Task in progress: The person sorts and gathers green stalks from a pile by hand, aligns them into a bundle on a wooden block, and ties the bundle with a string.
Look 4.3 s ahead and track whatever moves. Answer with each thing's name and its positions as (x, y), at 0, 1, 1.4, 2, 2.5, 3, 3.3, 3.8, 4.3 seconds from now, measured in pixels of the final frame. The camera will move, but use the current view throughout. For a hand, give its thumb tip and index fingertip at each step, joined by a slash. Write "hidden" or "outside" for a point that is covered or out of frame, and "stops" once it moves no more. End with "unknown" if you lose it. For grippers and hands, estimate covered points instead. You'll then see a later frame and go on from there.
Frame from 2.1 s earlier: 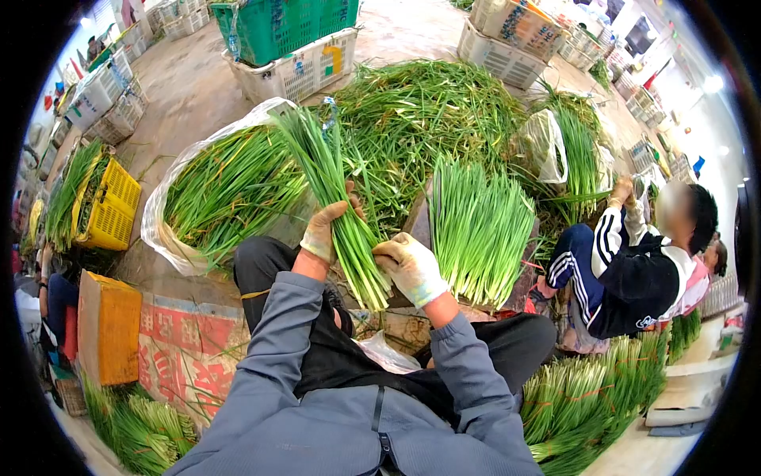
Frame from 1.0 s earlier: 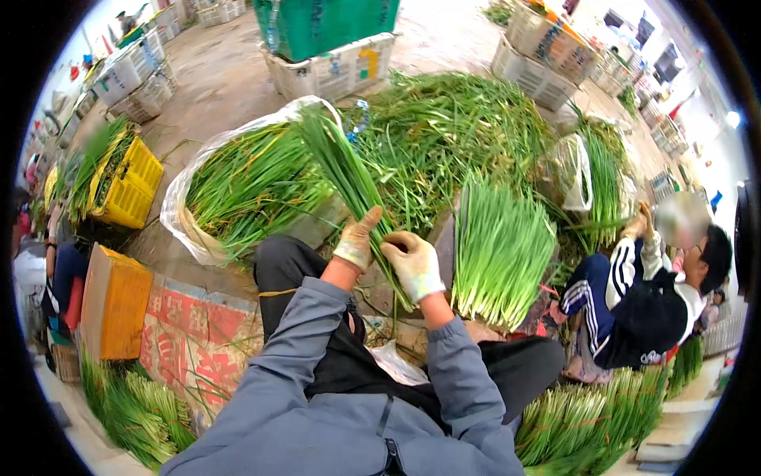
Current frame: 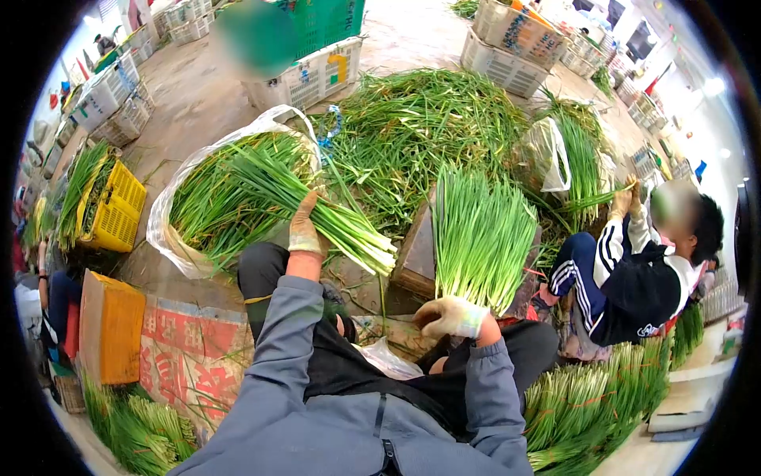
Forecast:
bunch of green stalks: (312, 212) (321, 211) (338, 211) (326, 213) (315, 201) (315, 193) (286, 200) (323, 213) (354, 232)
left hand: (312, 194)/(316, 194) (313, 198)/(320, 181) (338, 205)/(349, 184) (324, 196)/(324, 193) (328, 204)/(316, 176) (345, 210)/(334, 176) (284, 188)/(277, 169) (312, 203)/(317, 176) (358, 229)/(367, 200)
right hand: (426, 332)/(418, 318) (569, 248)/(567, 245) (378, 236)/(378, 231) (468, 255)/(460, 255) (367, 276)/(370, 276) (363, 274)/(364, 277) (385, 315)/(389, 316) (406, 264)/(431, 235) (389, 281)/(393, 263)

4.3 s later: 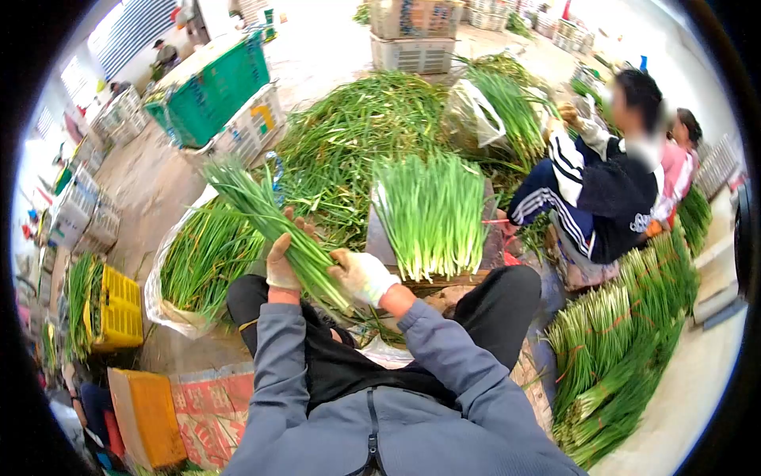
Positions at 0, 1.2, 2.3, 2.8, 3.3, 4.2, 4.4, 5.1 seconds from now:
bunch of green stalks: (288, 240) (440, 201) hidden hidden hidden hidden hidden hidden
stack of trimmed green stalks: (432, 217) (429, 207) (431, 207) (433, 206) (431, 195) (430, 209) stops
bunch of green stalks: hidden hidden hidden hidden hidden (206, 252) (187, 239) (229, 249)
left hand: (287, 236)/(291, 212) (429, 226)/(397, 221) (446, 231)/(410, 205) (446, 231)/(409, 205) (430, 215)/(393, 200) (187, 293)/(177, 280) (165, 276)/(160, 264) (220, 299)/(217, 301)
right hand: (330, 270)/(333, 256) (431, 245)/(457, 224) (475, 185)/(478, 184) (491, 111)/(493, 114) (373, 106)/(370, 89) (372, 243)/(370, 234) (335, 231)/(333, 218) (223, 277)/(229, 282)

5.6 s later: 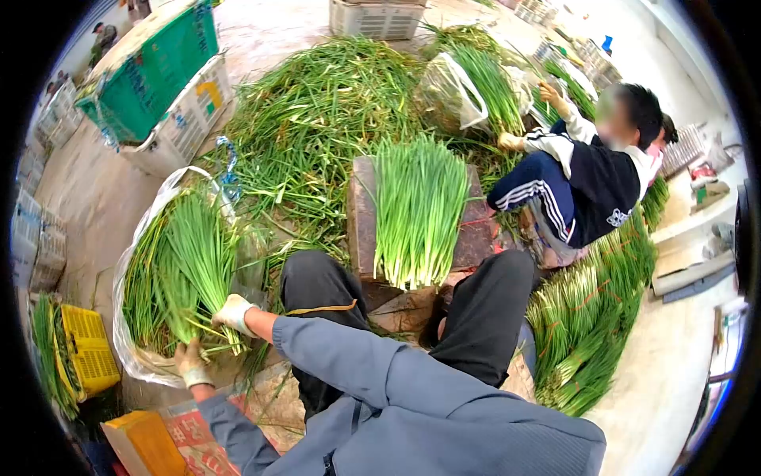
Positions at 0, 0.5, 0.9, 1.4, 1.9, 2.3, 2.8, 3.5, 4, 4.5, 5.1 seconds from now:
bunch of green stalks: (208, 264) (228, 254) (256, 197) (232, 270) (234, 314) (223, 305) (183, 310) (199, 340) (162, 330) (192, 333) (175, 344)
handful of loose leaves: hidden hidden hidden hidden (342, 225) (391, 182) (377, 137) hidden hidden hidden hidden
left hand: (192, 337)/(194, 338) (183, 344)/(178, 347) (195, 301)/(182, 282) (254, 262)/(246, 253) (231, 293)/(240, 279) (156, 297)/(168, 293) (135, 306)/(144, 300) (148, 326)/(162, 330) (122, 355)/(127, 345) (134, 339)/(140, 331) (125, 342)/(128, 334)
right hand: (211, 325)/(222, 321) (247, 291)/(241, 287) (308, 275)/(293, 248) (345, 316)/(321, 282) (343, 263)/(334, 263) (399, 228)/(387, 250) (358, 167)/(358, 149) (332, 329)/(322, 320) (379, 256)/(366, 252) (300, 297)/(287, 271) (409, 175)/(403, 175)

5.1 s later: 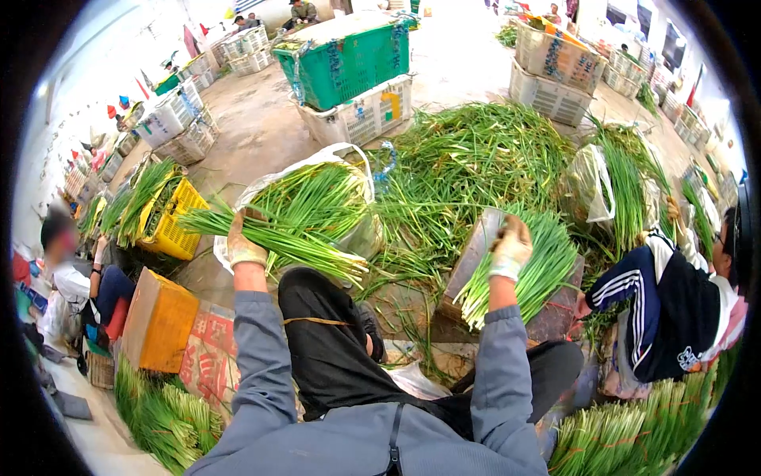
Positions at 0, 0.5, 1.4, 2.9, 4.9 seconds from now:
bunch of green stalks: (274, 240) (278, 237) (305, 233) (273, 240) (373, 233)
left hand: (239, 211)/(246, 209) (241, 211)/(245, 206) (296, 211)/(305, 199) (236, 220)/(240, 209) (382, 223)/(397, 227)
right hand: (512, 216)/(508, 215) (487, 179)/(499, 172) (356, 249)/(357, 246) (392, 237)/(399, 229) (380, 276)/(376, 273)

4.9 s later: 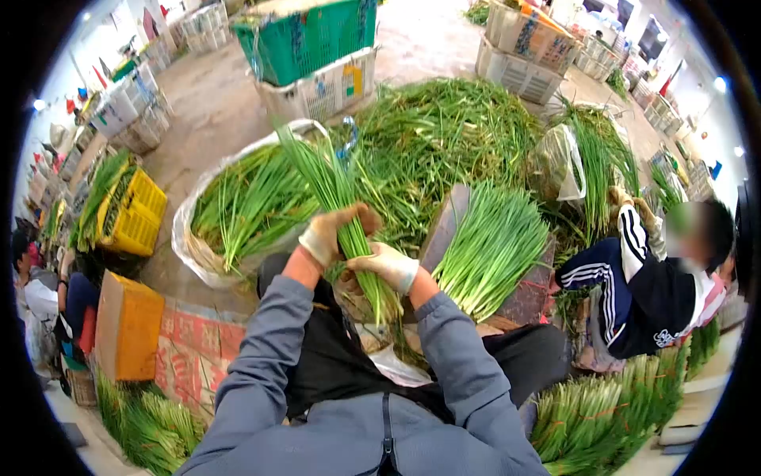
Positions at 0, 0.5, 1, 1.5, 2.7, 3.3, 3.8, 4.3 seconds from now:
bunch of green stalks: (341, 220) (293, 207) (310, 212) (301, 211) (283, 213) (274, 209) (280, 208) (284, 216)
left hand: (351, 209)/(367, 211) (286, 186)/(292, 181) (309, 196)/(311, 194) (315, 201)/(317, 203) (275, 192)/(281, 192) (276, 194)/(275, 195) (284, 193)/(285, 194) (273, 195)/(278, 195)
right hand: (352, 267)/(346, 264) (394, 293)/(391, 301) (365, 245)/(370, 233) (383, 250)/(387, 242) (388, 244)/(384, 245) (379, 243)/(386, 251) (372, 215)/(370, 210) (376, 267)/(383, 249)

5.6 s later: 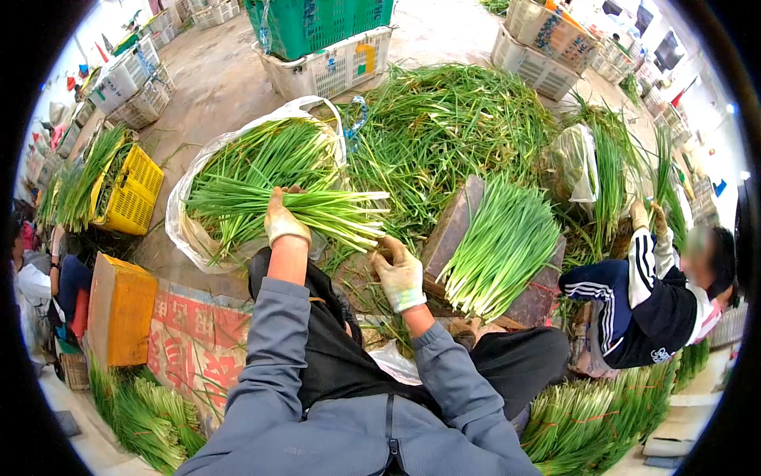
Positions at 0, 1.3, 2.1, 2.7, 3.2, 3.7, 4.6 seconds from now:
bunch of green stalks: (291, 207) (286, 194) (278, 196) (281, 202) (281, 199) (279, 205) (253, 206)
left hand: (274, 187)/(282, 189) (252, 190)/(267, 181) (248, 186)/(255, 179) (254, 184)/(260, 182) (247, 185)/(256, 181) (252, 187)/(258, 185) (226, 194)/(237, 189)
right hand: (375, 251)/(378, 242) (363, 216)/(363, 214) (332, 224)/(333, 208) (375, 226)/(368, 221) (402, 205)/(408, 186) (357, 236)/(361, 230) (484, 218)/(480, 219)

